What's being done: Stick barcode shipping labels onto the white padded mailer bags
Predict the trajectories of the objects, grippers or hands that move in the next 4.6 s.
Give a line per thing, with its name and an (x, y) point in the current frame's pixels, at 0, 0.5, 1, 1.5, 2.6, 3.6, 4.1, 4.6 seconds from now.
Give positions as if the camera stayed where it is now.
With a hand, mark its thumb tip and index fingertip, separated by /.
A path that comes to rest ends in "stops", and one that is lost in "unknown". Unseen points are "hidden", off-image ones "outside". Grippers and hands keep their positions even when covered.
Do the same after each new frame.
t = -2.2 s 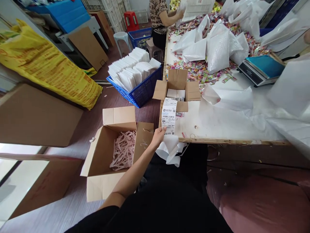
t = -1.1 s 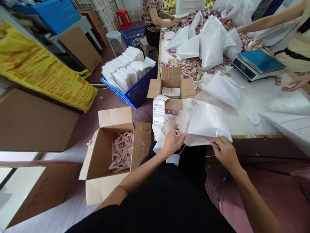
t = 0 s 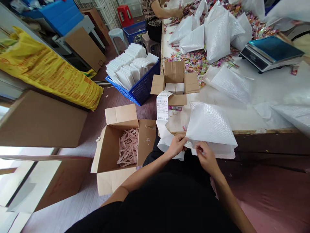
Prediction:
long strip of barcode shipping labels: (162, 108) (162, 108) (162, 108) (162, 108) (162, 108) (173, 114) (173, 116) hidden
white padded mailer bag: (211, 129) (207, 125) (208, 126) (208, 131) (206, 125) (194, 120) stops
thin adhesive backing strip: (195, 148) (215, 152) hidden hidden hidden hidden hidden hidden
single barcode shipping label: hidden hidden hidden hidden hidden (174, 118) (175, 126) (232, 140)
left hand: (189, 137)/(186, 143) (210, 159)/(210, 139) unknown

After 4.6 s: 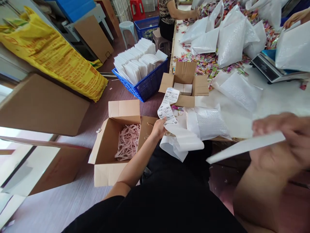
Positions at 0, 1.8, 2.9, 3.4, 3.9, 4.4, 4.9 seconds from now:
long strip of barcode shipping labels: hidden (172, 114) (164, 101) stops
white padded mailer bag: (239, 90) (241, 93) (219, 132) (216, 129) (212, 131) (215, 131) (211, 130)
thin adhesive backing strip: hidden hidden hidden (206, 149) (195, 149) (184, 150) (124, 135)
right hand: (242, 125)/(245, 126) (212, 86)/(212, 89) (195, 142)/(196, 142) (214, 154)/(214, 156) unknown

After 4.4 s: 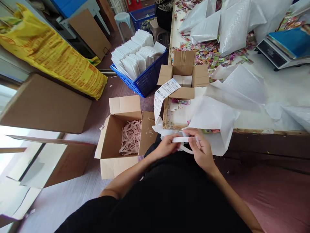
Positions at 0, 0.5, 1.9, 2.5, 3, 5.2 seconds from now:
long strip of barcode shipping labels: (162, 95) (162, 95) (162, 95) (162, 93) (176, 106) (166, 101)
white padded mailer bag: (213, 121) (211, 121) (213, 120) (209, 118) (209, 116) hidden
thin adhesive backing strip: (183, 141) (124, 129) hidden hidden hidden hidden
left hand: (178, 142)/(183, 140) (157, 124)/(156, 112) (190, 120)/(187, 124) (162, 98)/(154, 92) (172, 124)/(171, 124) (167, 112)/(165, 110)
right hand: (193, 138)/(187, 135) (223, 148)/(217, 139) (231, 133)/(236, 135) (208, 133)/(205, 133) (181, 121)/(184, 114) (265, 110)/(258, 106)

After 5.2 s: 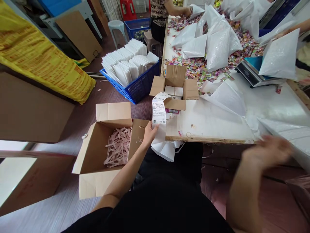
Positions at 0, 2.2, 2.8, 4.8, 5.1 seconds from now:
long strip of barcode shipping labels: (159, 113) (159, 105) stops
white padded mailer bag: (227, 99) (249, 100) (211, 136) (201, 137) (203, 138)
thin adhesive backing strip: hidden hidden hidden (251, 178) (245, 145)
left hand: (159, 124)/(157, 121) (222, 80)/(219, 86) (188, 145)/(188, 144) (175, 137)/(174, 140) (179, 142)/(187, 142)

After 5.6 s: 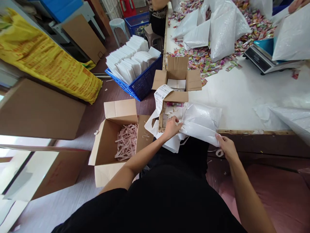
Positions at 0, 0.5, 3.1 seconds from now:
long strip of barcode shipping labels: (160, 96) (160, 99) (171, 105)
white padded mailer bag: (201, 123) (192, 121) (192, 121)
thin adhesive backing strip: (219, 153) (179, 156) hidden
left hand: (183, 124)/(179, 124) (162, 103)/(158, 102) unknown
right hand: (215, 134)/(215, 141) (188, 141)/(185, 146) (178, 117)/(178, 119)

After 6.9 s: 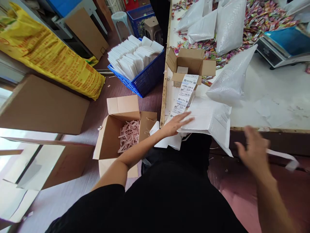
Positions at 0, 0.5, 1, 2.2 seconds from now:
long strip of barcode shipping labels: (184, 98) (184, 98) (184, 94) (185, 107)
left hand: (182, 129)/(192, 121) (188, 120)/(184, 120) (182, 105)/(173, 96) (182, 115)/(185, 119)

